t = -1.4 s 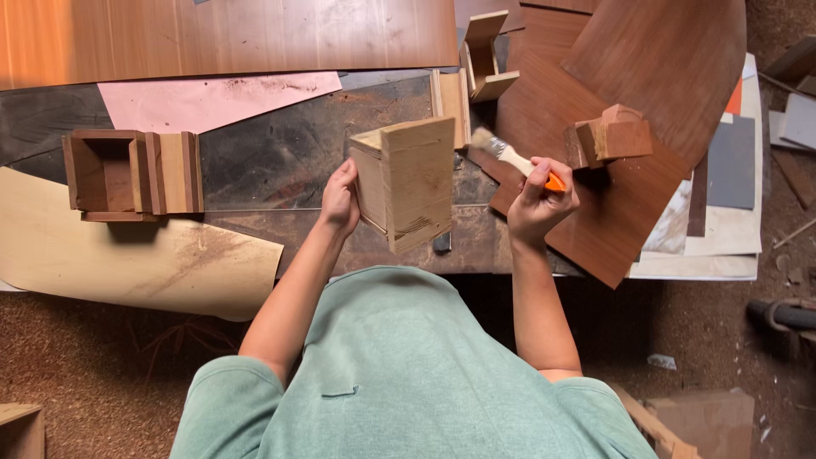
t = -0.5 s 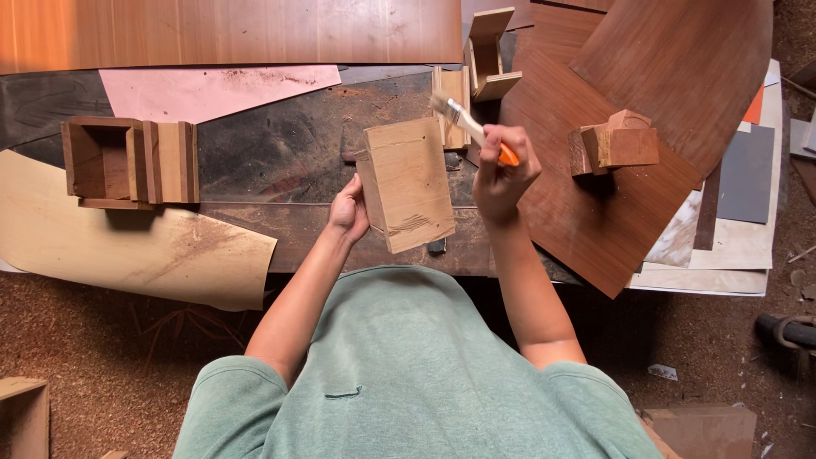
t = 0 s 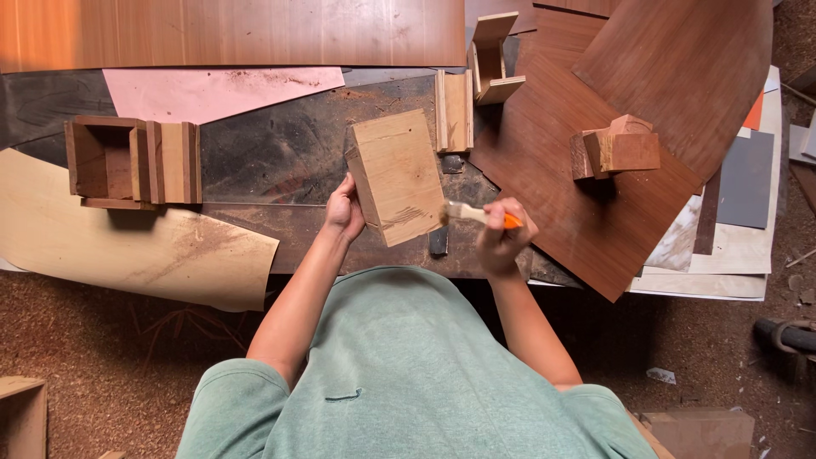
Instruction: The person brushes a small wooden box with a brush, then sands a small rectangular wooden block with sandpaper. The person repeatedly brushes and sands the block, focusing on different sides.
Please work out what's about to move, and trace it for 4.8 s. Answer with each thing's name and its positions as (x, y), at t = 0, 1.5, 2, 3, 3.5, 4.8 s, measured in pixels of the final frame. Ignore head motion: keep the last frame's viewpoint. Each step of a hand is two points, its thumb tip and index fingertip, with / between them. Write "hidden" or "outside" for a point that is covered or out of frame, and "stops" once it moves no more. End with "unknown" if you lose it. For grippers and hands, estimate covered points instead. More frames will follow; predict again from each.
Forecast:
light plywood box: (395, 176) (390, 171) (387, 163) (408, 159) (426, 157) (412, 172)
brush with orange-tipped handle: (478, 215) (424, 218) (459, 140) (465, 171) (483, 150) (472, 154)
left hand: (348, 171)/(366, 163) (376, 160)/(381, 160) (393, 175)/(390, 164) (392, 158)/(367, 134) (420, 179)/(359, 131) (420, 211)/(383, 140)
right hand: (500, 206)/(491, 210) (420, 213)/(422, 220) (457, 161)/(463, 142) (446, 173)/(457, 157) (462, 172)/(482, 152) (485, 163)/(483, 159)

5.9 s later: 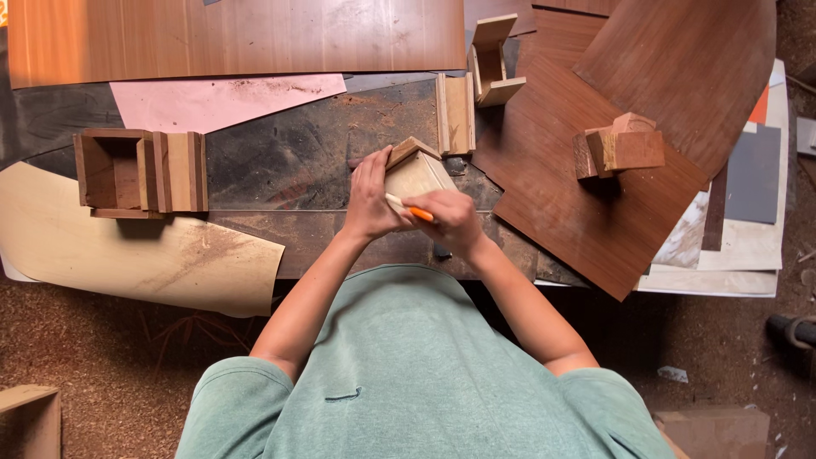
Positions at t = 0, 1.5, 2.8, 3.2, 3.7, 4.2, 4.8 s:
brush with orange-tipped handle: (405, 208) (514, 141) (485, 150) (517, 153) (518, 151) (500, 156) (448, 213)
left hand: (424, 216)/(387, 146) (386, 189)/(372, 148) (414, 220)/(374, 144) (412, 225)/(372, 151) (410, 221)/(371, 149) (402, 204)/(355, 148) (369, 168)/(389, 203)
right hand: (406, 216)/(409, 206) (528, 140)/(529, 138) (507, 159)/(503, 154) (532, 154)/(532, 153) (533, 149)/(530, 149) (510, 154)/(510, 153) (459, 226)/(463, 221)

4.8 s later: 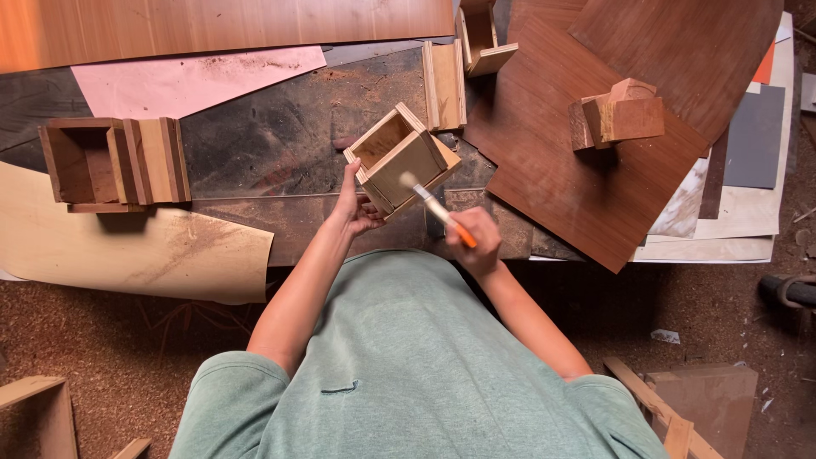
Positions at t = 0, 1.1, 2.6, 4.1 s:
light plywood box: (400, 161) (377, 141) (341, 153) (199, 246)
brush with orange-tipped handle: (437, 209) (475, 130) (429, 189) (267, 206)
left hand: (355, 162)/(379, 196) (328, 162)/(372, 161) (329, 175)/(384, 172) (217, 270)/(211, 257)
right hand: (449, 222)/(453, 217) (477, 151)/(480, 148) (444, 177)/(444, 183) (255, 217)/(268, 200)

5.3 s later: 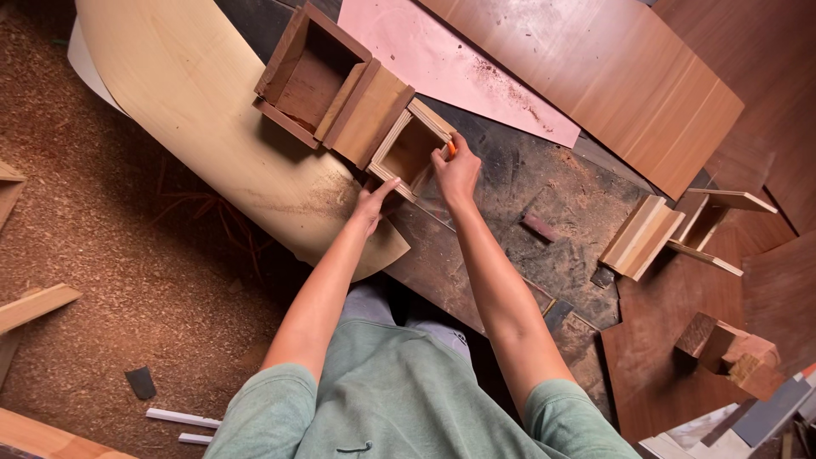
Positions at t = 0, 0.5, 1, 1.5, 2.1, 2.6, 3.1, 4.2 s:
light plywood box: (411, 148) (425, 146) (454, 168) stops
brush with orange-tipped handle: (450, 149) (467, 154) (532, 261) (592, 307) (706, 397) hidden hidden (624, 336)
left hand: (400, 176)/(383, 180) (406, 169)/(391, 167) (487, 241)/(484, 243) (586, 316)/(576, 309) (618, 341)/(611, 329) outside/(745, 414) (721, 400)/(714, 382) (621, 352)/(623, 340)
right hand: (434, 144)/(454, 126) (451, 139)/(475, 123) (545, 264)/(549, 254) (586, 332)/(587, 324) (715, 398)/(737, 398) (699, 381)/(664, 338) (714, 431)/(728, 386) (572, 333)/(594, 333)

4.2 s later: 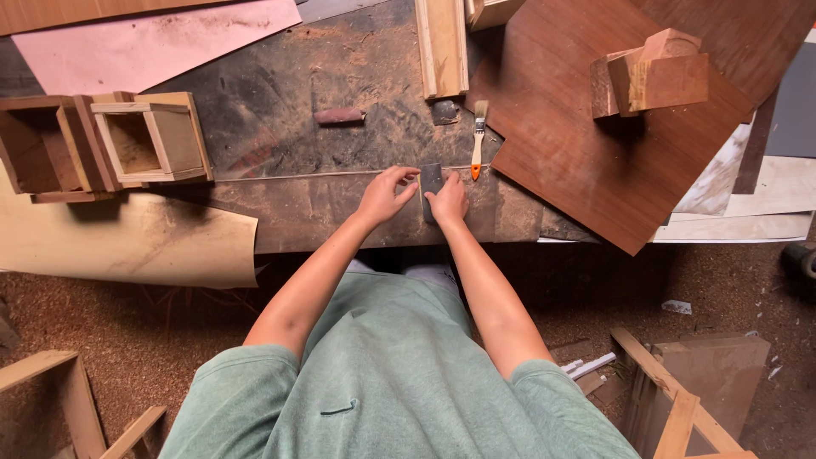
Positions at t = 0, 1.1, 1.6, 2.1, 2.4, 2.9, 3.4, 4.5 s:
dark gray sandpaper piece: (431, 191) (632, 189) (662, 190) (633, 186) (552, 182) (482, 195) (446, 202) (442, 213)
reddish-brown rectangular wooden block: (673, 82) (673, 82) (655, 107) (551, 162) (529, 168) (466, 185) (413, 178) (419, 195)
left hand: (421, 182)/(422, 167) (664, 162)/(690, 121) (672, 134)/(663, 89) (555, 154)/(572, 154) (532, 203)/(531, 147) (464, 214)/(460, 173) (398, 193)/(423, 178) (416, 200)/(417, 187)
right hand: (424, 191)/(448, 174) (651, 183)/(644, 185) (691, 184)/(684, 179) (657, 187)/(654, 163) (560, 187)/(561, 166) (482, 204)/(477, 187) (453, 198)/(443, 182) (437, 213)/(441, 207)

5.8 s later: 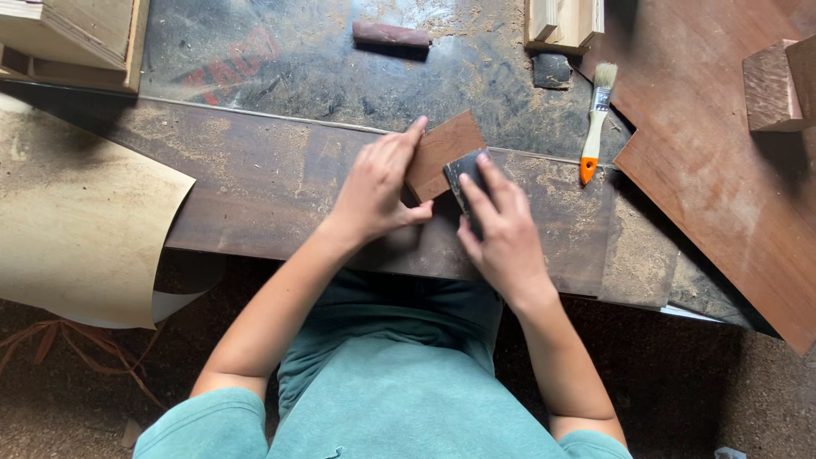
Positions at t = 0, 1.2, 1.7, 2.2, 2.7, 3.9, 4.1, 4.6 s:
dark gray sandpaper piece: (468, 185) (475, 163) (467, 178) (471, 156) (482, 185) (490, 175) (476, 199) (495, 172)
reddish-brown rectangular wooden block: (442, 156) (442, 172) (448, 169) (441, 174) (449, 174) stops
left hand: (433, 208)/(422, 116) (428, 215)/(426, 141) (428, 213)/(424, 138) (432, 214)/(427, 138) stops
right hand: (466, 223)/(465, 173) (485, 211)/(474, 158) (466, 230)/(465, 181) (462, 189)/(468, 153) (464, 235)/(468, 178) (477, 222)/(483, 164) (463, 247)/(465, 188) (483, 220)/(487, 162)

